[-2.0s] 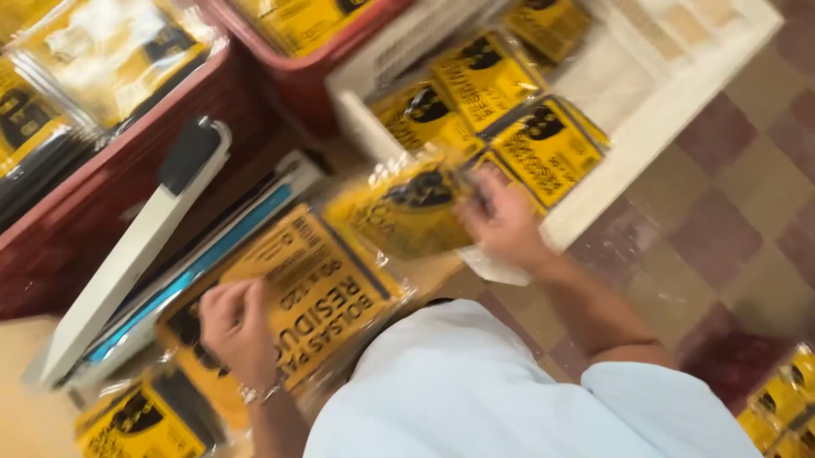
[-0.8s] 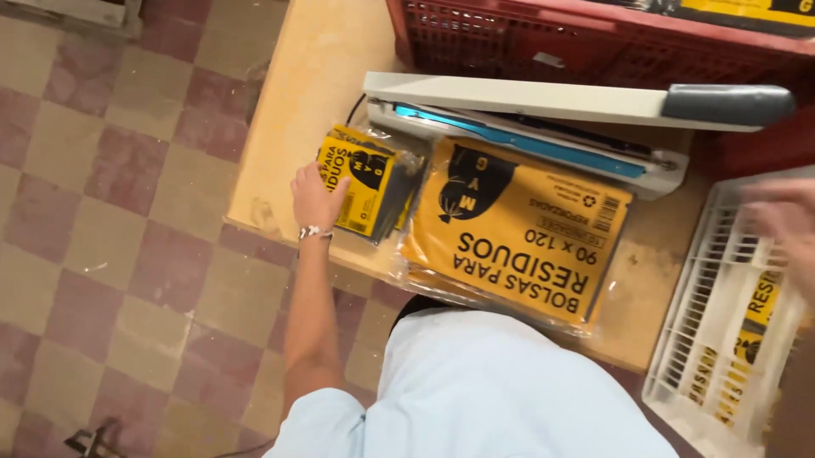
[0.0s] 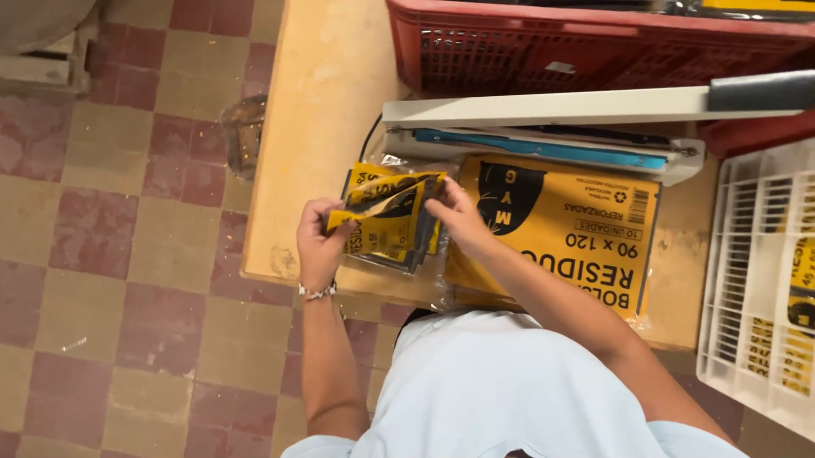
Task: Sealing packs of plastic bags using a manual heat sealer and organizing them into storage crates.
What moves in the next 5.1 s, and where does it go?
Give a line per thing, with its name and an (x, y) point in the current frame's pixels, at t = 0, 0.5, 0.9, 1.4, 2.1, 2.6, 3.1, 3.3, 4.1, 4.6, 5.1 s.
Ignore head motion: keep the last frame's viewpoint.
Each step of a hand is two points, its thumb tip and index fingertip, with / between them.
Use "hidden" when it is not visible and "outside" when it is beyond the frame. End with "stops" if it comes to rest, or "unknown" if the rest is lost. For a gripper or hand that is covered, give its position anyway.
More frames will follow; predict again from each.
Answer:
white manual heat sealer: (567, 123) (567, 123) (567, 123) (567, 123) (567, 123) (590, 103) (534, 121) (539, 120) (521, 124) stops
small yellow bag pack: (382, 214) (514, 224) (494, 186) (484, 177) (479, 177) (479, 177) (483, 177) stops
small yellow bag pack: (397, 229) (594, 216) (590, 192) (598, 188) (595, 184) (602, 185) (602, 185) (602, 185) (592, 190) (583, 187) (581, 185)
left hand: (356, 220)/(339, 208) (482, 178)/(476, 180) (453, 145)/(451, 144) (443, 135)/(438, 138) (446, 135)/(443, 138) (441, 140)/(437, 137) (451, 143)/(440, 140) (577, 185)/(571, 164) (595, 188)/(580, 160) (602, 245)/(613, 201) (590, 236)/(612, 211)
right hand: (423, 206)/(425, 179) (635, 191)/(631, 186) (631, 168)/(646, 151) (553, 205)/(573, 163) (554, 187)/(584, 146) (665, 58)/(686, 66) (644, 90)/(650, 109) (645, 87)/(648, 101) (631, 110)/(640, 116) (635, 103)/(630, 107) (638, 102)/(631, 108)

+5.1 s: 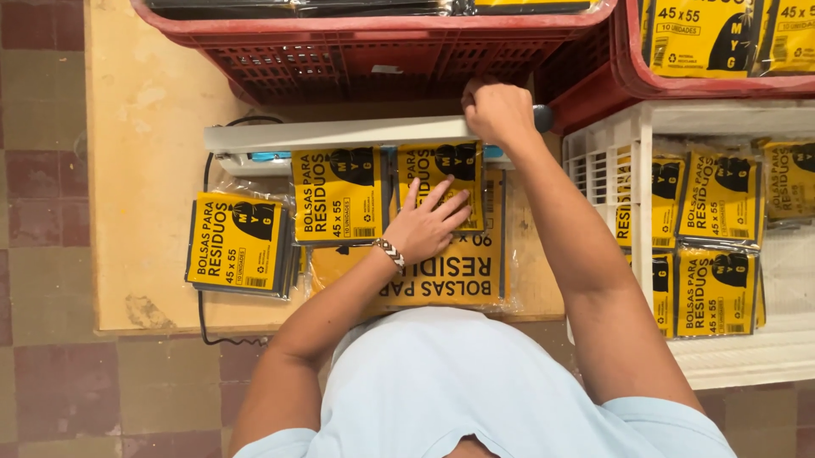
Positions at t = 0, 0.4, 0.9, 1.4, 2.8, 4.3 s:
white manual heat sealer: (369, 135) (369, 137) (379, 137) (388, 142) (376, 145) (391, 130)
small yellow bag pack: (339, 195) (339, 195) (339, 195) (348, 204) (349, 190) (410, 219)
small yellow bag pack: (441, 187) (438, 190) (444, 192) (444, 192) (444, 192) (504, 233)
left hand: (455, 236)/(471, 209) (449, 236)/(467, 215) (421, 222)/(414, 208) (325, 198)/(296, 190) (326, 189)/(313, 185) (391, 225)/(393, 187)
right hand: (472, 101)/(470, 106) (467, 108)/(467, 109) (438, 118)/(466, 108) (441, 120)/(471, 111) (457, 99)/(468, 89) (492, 245)/(499, 235)

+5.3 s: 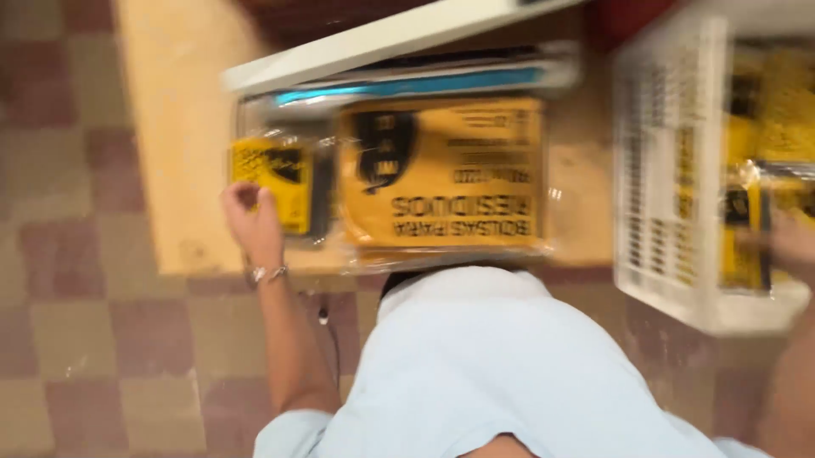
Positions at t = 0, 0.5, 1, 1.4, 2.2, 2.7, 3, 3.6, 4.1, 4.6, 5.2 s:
white manual heat sealer: (407, 57) (407, 57) (407, 57) (407, 57) (407, 57) (407, 57) (414, 43) (397, 78) (403, 73) (400, 68) (400, 65)
small yellow bag pack: (764, 229) (715, 236) stops
small yellow bag pack: (273, 186) (298, 189) (278, 200) (403, 179) (374, 139) (369, 137) (369, 135) (373, 146) stops
small yellow bag pack: hidden hidden (309, 215) (464, 178) (471, 131) stops
left hand: (263, 192)/(253, 187) (280, 175)/(262, 176) (242, 209)/(216, 202) (352, 153)/(354, 159) (323, 112)/(324, 114) (320, 109)/(322, 111) (317, 106)/(323, 112) (321, 120)/(323, 124) (332, 123)/(329, 130) (332, 132)/(330, 133) (335, 130)/(333, 131)
right hand: (732, 236)/(731, 221) (505, 183)/(506, 170) (311, 193)/(297, 154) (473, 139)/(453, 143) (439, 152)/(453, 101) (438, 146)/(448, 101) outside (487, 17)/(506, 27) (468, 40)/(514, 34) (462, 37)/(512, 37) (456, 38)/(506, 33)

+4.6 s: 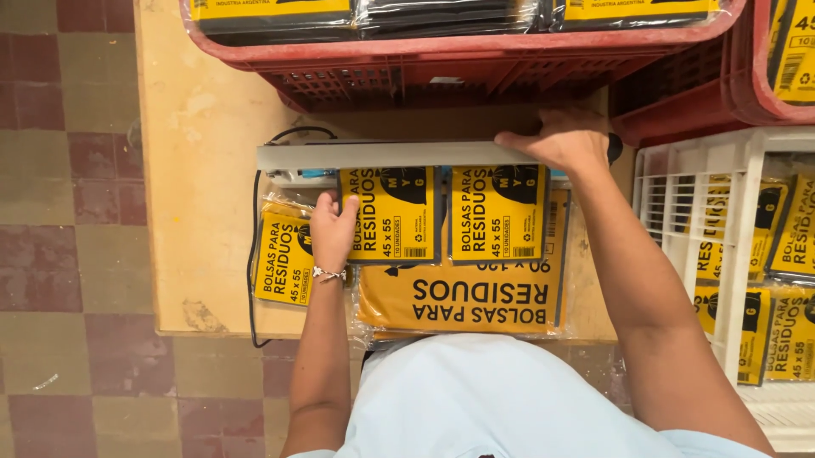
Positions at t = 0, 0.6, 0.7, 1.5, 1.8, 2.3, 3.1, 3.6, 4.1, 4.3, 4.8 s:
white manual heat sealer: (430, 155) (431, 155) (434, 155) (446, 160) stops
small yellow bag pack: (388, 214) (385, 207) (385, 198) (396, 205) (413, 202) (476, 251) (564, 288) (649, 271) (736, 254) stops
small yellow bag pack: (498, 212) (498, 212) (498, 212) (498, 217) (488, 236) (557, 327) (741, 389) hidden hidden hidden hidden
small yellow bag pack: (287, 254) (287, 254) (287, 254) (287, 254) (287, 254) (287, 254) (287, 254) (287, 254) (308, 250) (313, 258) (299, 274)
left hand: (351, 201)/(349, 200) (356, 203)/(353, 201) (356, 201)/(349, 198) (366, 242)/(369, 232) (395, 245)/(389, 223) (541, 295)/(530, 277) (680, 365)/(679, 376) (509, 314)/(496, 311) (297, 247)/(256, 239) (301, 247)/(265, 241) (263, 265)/(256, 264)
right hand: (498, 138)/(544, 133) (492, 140)/(538, 129) (496, 139)/(536, 127) (507, 220)/(544, 205) (483, 255)/(487, 226) (567, 325)/(572, 323) (778, 424)/(781, 407) unknown

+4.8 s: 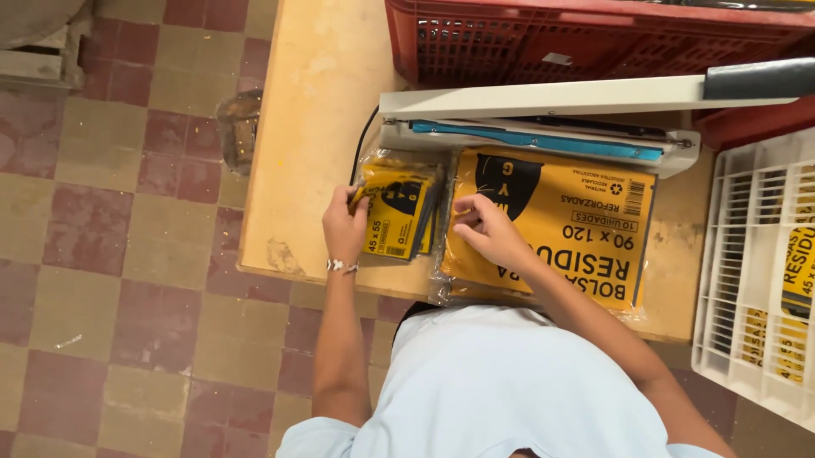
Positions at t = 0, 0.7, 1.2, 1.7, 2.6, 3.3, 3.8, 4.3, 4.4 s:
white manual heat sealer: (560, 114) (560, 114) (560, 114) (560, 114) (563, 100) (525, 121) (533, 116) stops
small yellow bag pack: (395, 214) (499, 222) (480, 185) (478, 177) (485, 173) (485, 173) (485, 173) (487, 177) (485, 179)
small yellow bag pack: (405, 226) (578, 224) (576, 198) (585, 187) (594, 184) (580, 184) stops
left hand: (365, 199)/(359, 198) (476, 186)/(468, 186) (450, 143)/(446, 144) (444, 138)/(442, 139) (551, 177)/(532, 164) (589, 231)/(588, 183) (586, 215)/(579, 187) (458, 161)/(433, 153) (459, 162)/(434, 155)
right hand: (456, 226)/(454, 206) (607, 191)/(606, 181) (575, 188)/(601, 162) (543, 206)/(568, 160) (669, 56)/(690, 62) (633, 104)/(648, 116) (604, 96)/(639, 108) stops

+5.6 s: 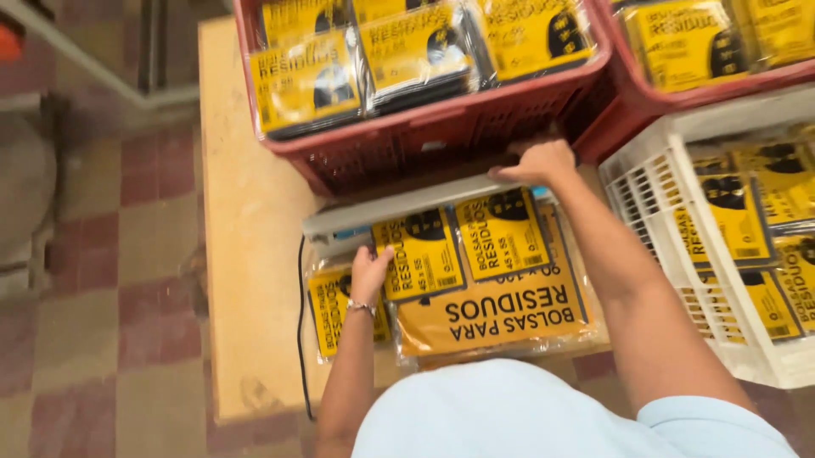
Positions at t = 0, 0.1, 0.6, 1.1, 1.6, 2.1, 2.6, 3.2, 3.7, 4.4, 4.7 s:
white manual heat sealer: (433, 201) (428, 203) (447, 186) stops
small yellow bag pack: (418, 254) (419, 253) (419, 253) (469, 263) (780, 207) outside hidden hidden hidden hidden hidden
small yellow bag pack: (502, 234) (502, 234) (496, 231) (545, 258) (795, 223) hidden hidden hidden hidden hidden hidden
small yellow bag pack: (337, 312) (337, 312) (337, 312) (337, 312) (337, 312) (337, 312) (346, 299) (340, 308) (439, 290) (417, 256) (413, 255)
small yellow bag pack: hidden hidden hidden hidden hidden hidden hidden (351, 317) (483, 283) (493, 237) (489, 236)
left hand: (392, 251)/(378, 250) (398, 247)/(374, 246) (390, 257)/(382, 248) (444, 270)/(439, 246) (625, 255)/(628, 232) (420, 301)/(414, 297) (328, 306)/(303, 308) (327, 313)/(314, 310) (393, 278)/(400, 272) (376, 237)/(375, 237) (369, 234)/(370, 236)
right hand: (490, 174)/(524, 166) (492, 156)/(509, 154) (496, 239)/(534, 226) (548, 259)/(545, 246) outside outside (632, 224)/(610, 195) (389, 299)/(385, 261) (475, 252)/(479, 265) (488, 229)/(500, 202) (467, 264)/(467, 220)

